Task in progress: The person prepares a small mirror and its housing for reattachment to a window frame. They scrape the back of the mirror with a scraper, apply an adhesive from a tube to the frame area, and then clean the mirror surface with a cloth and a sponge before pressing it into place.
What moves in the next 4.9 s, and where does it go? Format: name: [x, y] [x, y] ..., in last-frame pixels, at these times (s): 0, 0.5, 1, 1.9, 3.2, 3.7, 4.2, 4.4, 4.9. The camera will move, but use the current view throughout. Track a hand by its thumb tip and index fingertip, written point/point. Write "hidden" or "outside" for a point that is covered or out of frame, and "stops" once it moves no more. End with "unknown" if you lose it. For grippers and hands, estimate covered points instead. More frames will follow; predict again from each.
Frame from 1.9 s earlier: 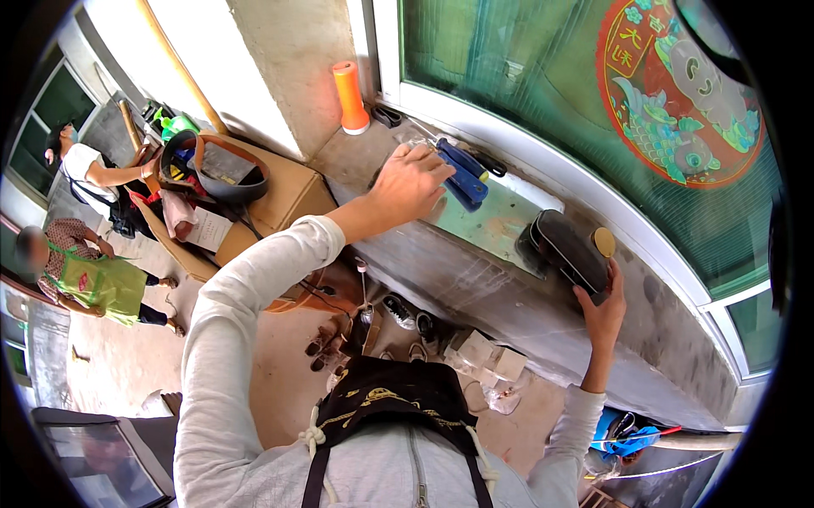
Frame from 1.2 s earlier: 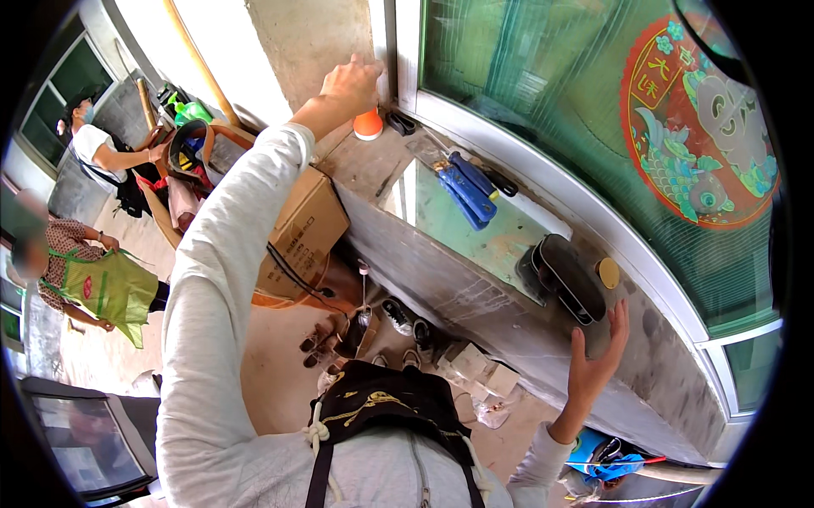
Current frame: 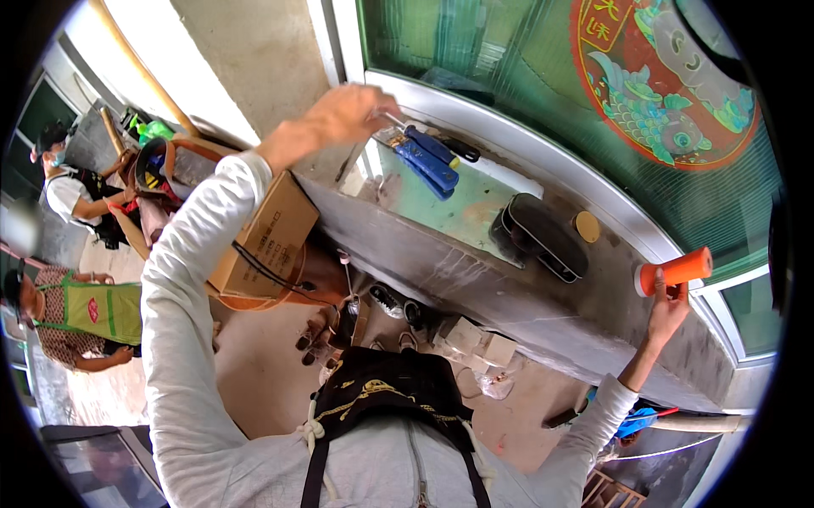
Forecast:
orange flashlight: [674, 272] [653, 264] stops
blue-handled scraper: [420, 159] [396, 146] [251, 72] [228, 88] [287, 96] [256, 101] [283, 117] [258, 159] hidden
small black folding tool: [351, 107] [351, 107] [351, 107] [370, 113] [391, 125] stops
left hand: [391, 128]/[407, 113] [451, 188]/[460, 178] [324, 60]/[292, 43] [303, 91]/[301, 84] [325, 102]/[320, 96] [292, 100]/[288, 96] [297, 117]/[296, 115] [273, 155]/[272, 152] [280, 131]/[270, 134]
right hand: [661, 271]/[668, 269] [640, 263]/[650, 262] [639, 288]/[653, 268] [379, 121]/[382, 108] [400, 132]/[401, 116] stops

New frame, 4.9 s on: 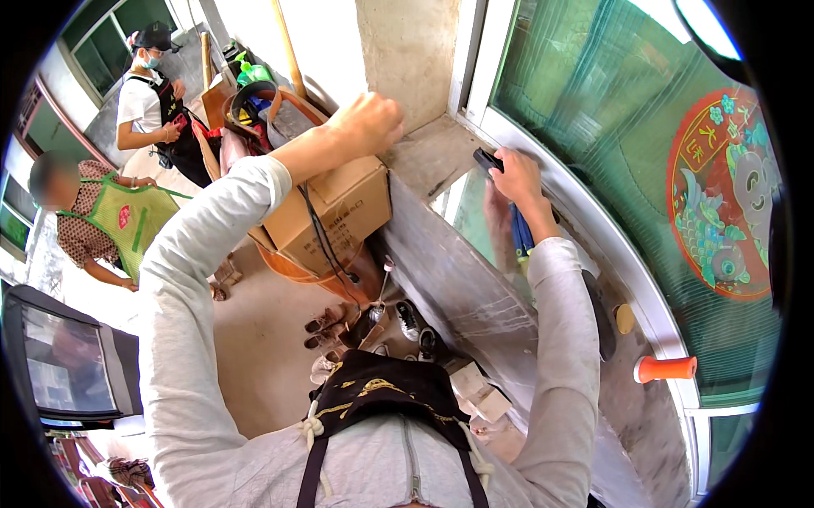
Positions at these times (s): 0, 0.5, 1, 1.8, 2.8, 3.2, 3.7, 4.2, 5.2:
blue-handled scraper: hidden hidden hidden [383, 261] [419, 128] [403, 134] [389, 148] [400, 154] hidden
left hand: [398, 129]/[387, 127] [401, 129]/[392, 132] [404, 155]/[395, 157] [380, 279]/[372, 261] [404, 127]/[409, 126] [378, 137]/[391, 131] [376, 137]/[383, 135] [378, 154]/[384, 149] [395, 158]/[400, 155]
right hand: [493, 170]/[499, 158] [493, 168]/[500, 156] [494, 167]/[500, 154] [496, 170]/[502, 155] [491, 171]/[499, 161] [494, 171]/[500, 159] [495, 172]/[503, 157] [491, 166]/[499, 149] [483, 69]/[485, 68]

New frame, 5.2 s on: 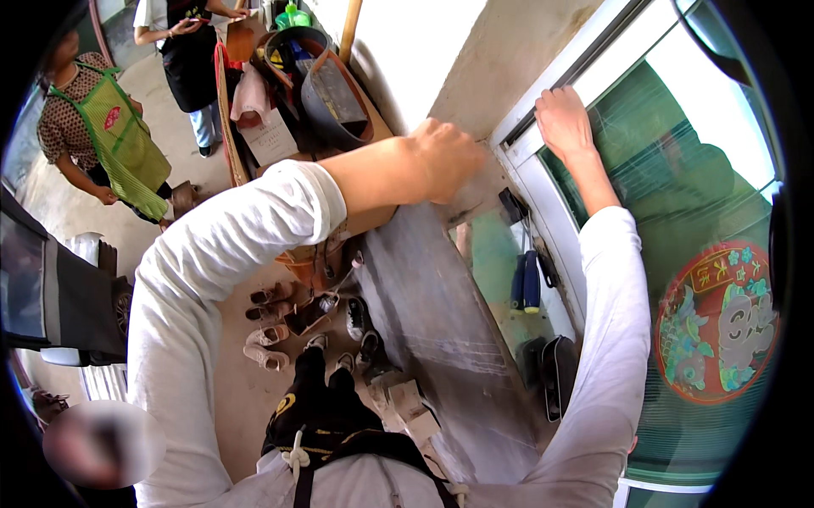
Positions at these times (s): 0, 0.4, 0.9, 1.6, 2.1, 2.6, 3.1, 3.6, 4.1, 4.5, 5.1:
blue-handled scraper: hidden hidden [438, 148] [472, 144] [501, 142] [486, 124] hidden hidden hidden hidden hidden
left hand: [439, 175]/[444, 173] [447, 180]/[457, 170] [435, 138]/[433, 137] [470, 158]/[458, 149] [494, 130]/[485, 125] [487, 133]/[483, 126] [500, 140]/[500, 139] [523, 130]/[525, 127] [507, 125]/[508, 124] [480, 123]/[481, 121] [499, 125]/[504, 126]
right hand: [541, 114]/[543, 114] [535, 117]/[539, 120] [624, 222]/[644, 188] [687, 482]/[689, 487] unknown

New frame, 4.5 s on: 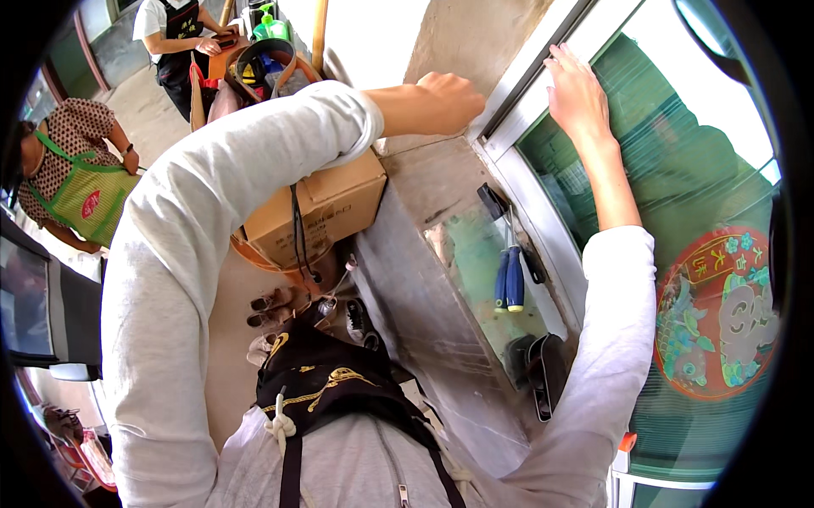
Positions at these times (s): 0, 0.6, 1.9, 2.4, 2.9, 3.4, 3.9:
blue-handled scraper: hidden hidden [441, 150] [438, 148] [440, 152] [464, 132] [380, 156]
left hand: [450, 120]/[451, 118] [472, 120]/[477, 120] [425, 162]/[429, 150] [423, 149]/[424, 143] [436, 146]/[435, 141] [452, 125]/[456, 122] [368, 143]/[367, 140]
right hand: [557, 82]/[551, 64] [551, 81]/[546, 67] [545, 85]/[543, 70] [546, 92]/[543, 72] [545, 97]/[541, 74] [547, 87]/[541, 78] [545, 97]/[541, 73]

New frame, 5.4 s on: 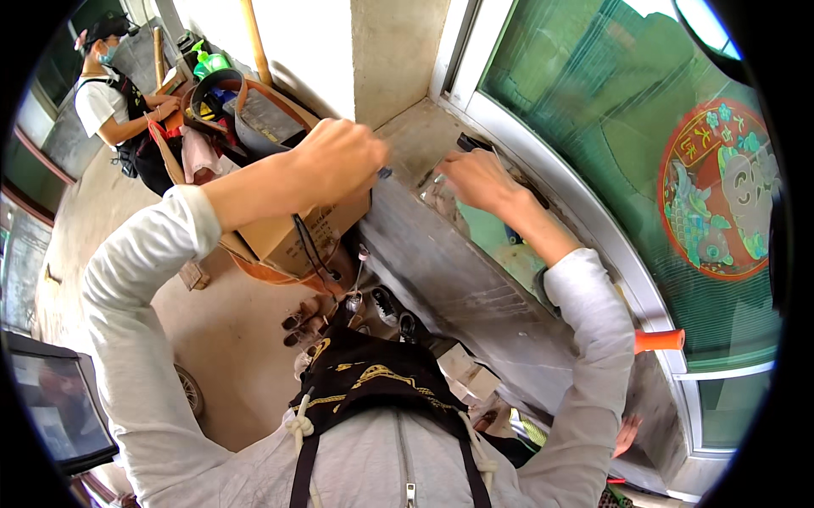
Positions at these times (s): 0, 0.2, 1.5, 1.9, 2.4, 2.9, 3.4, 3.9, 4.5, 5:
blue-handled scraper: [384, 173] [357, 207] [313, 217] [306, 207] [361, 148] hidden hidden hidden [362, 149] hidden
small black folding tool: [473, 144] [473, 144] [473, 144] [473, 144] [473, 144] [466, 134] [439, 102] [433, 104] [441, 106] [441, 106]
blue and yellow screwdriver: [511, 231] [511, 231] [511, 231] [511, 231] [511, 231] [511, 231] [511, 231] [513, 217] [515, 201] [463, 141]
small rusty nail: [427, 178] [428, 169] [432, 120] [451, 100] hidden hidden hidden hidden hidden hidden
left hand: [356, 172]/[357, 169] [334, 197]/[335, 191] [296, 220]/[294, 212] [290, 213]/[297, 201] [345, 143]/[343, 135] [352, 143]/[346, 136] [346, 148]/[342, 145] [344, 152]/[342, 149] [350, 141]/[344, 134] [343, 151]/[340, 148]
right hand: [455, 180]/[446, 171] [436, 184]/[431, 179] [433, 117]/[433, 119] [443, 101]/[444, 102] [499, 164]/[503, 154] [484, 144]/[484, 133] [460, 111]/[455, 105] [447, 110]/[445, 106] [515, 220]/[535, 215] [477, 162]/[490, 157]

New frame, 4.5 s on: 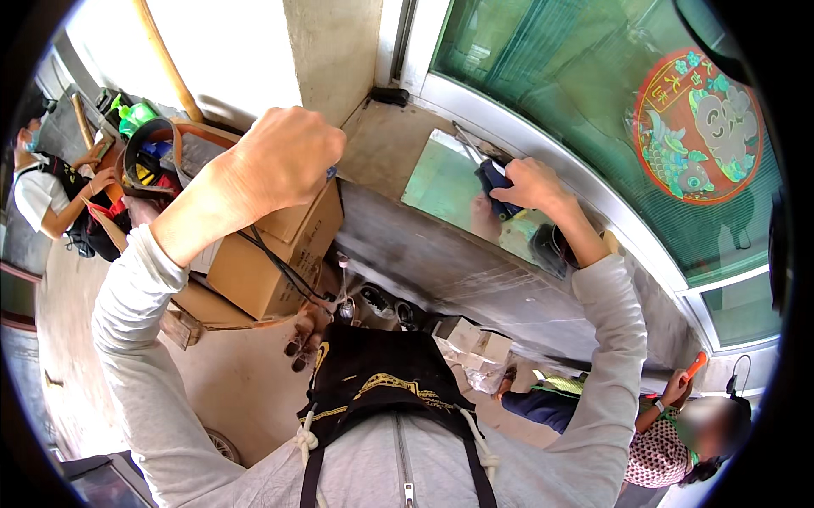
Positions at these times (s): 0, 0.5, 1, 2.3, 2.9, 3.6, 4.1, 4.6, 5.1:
blue-handled scraper: [331, 171] hidden hidden [338, 156] [395, 104] [384, 164] [387, 322] [388, 311] [392, 310]
blue and yellow screwdriver: [493, 177] [426, 128] [429, 115] [442, 123] stops
black-handled putty knife: hidden hidden hidden [497, 155] [500, 182] [431, 244] [408, 253] [410, 246] [421, 250]
left hand: [314, 167]/[305, 160] [309, 180]/[306, 178] [306, 183]/[309, 180] [322, 148]/[316, 142] [387, 100]/[381, 95] [362, 179]/[364, 144] [386, 342]/[376, 326] [388, 341]/[379, 325] [387, 336]/[383, 319]
right hand: [496, 194]/[514, 184] [444, 146]/[455, 137] [446, 124]/[456, 114] [518, 173]/[524, 163] [516, 198]/[521, 190] [435, 264]/[418, 262] [413, 271]/[401, 278] [413, 264]/[405, 274] [430, 254]/[422, 265]

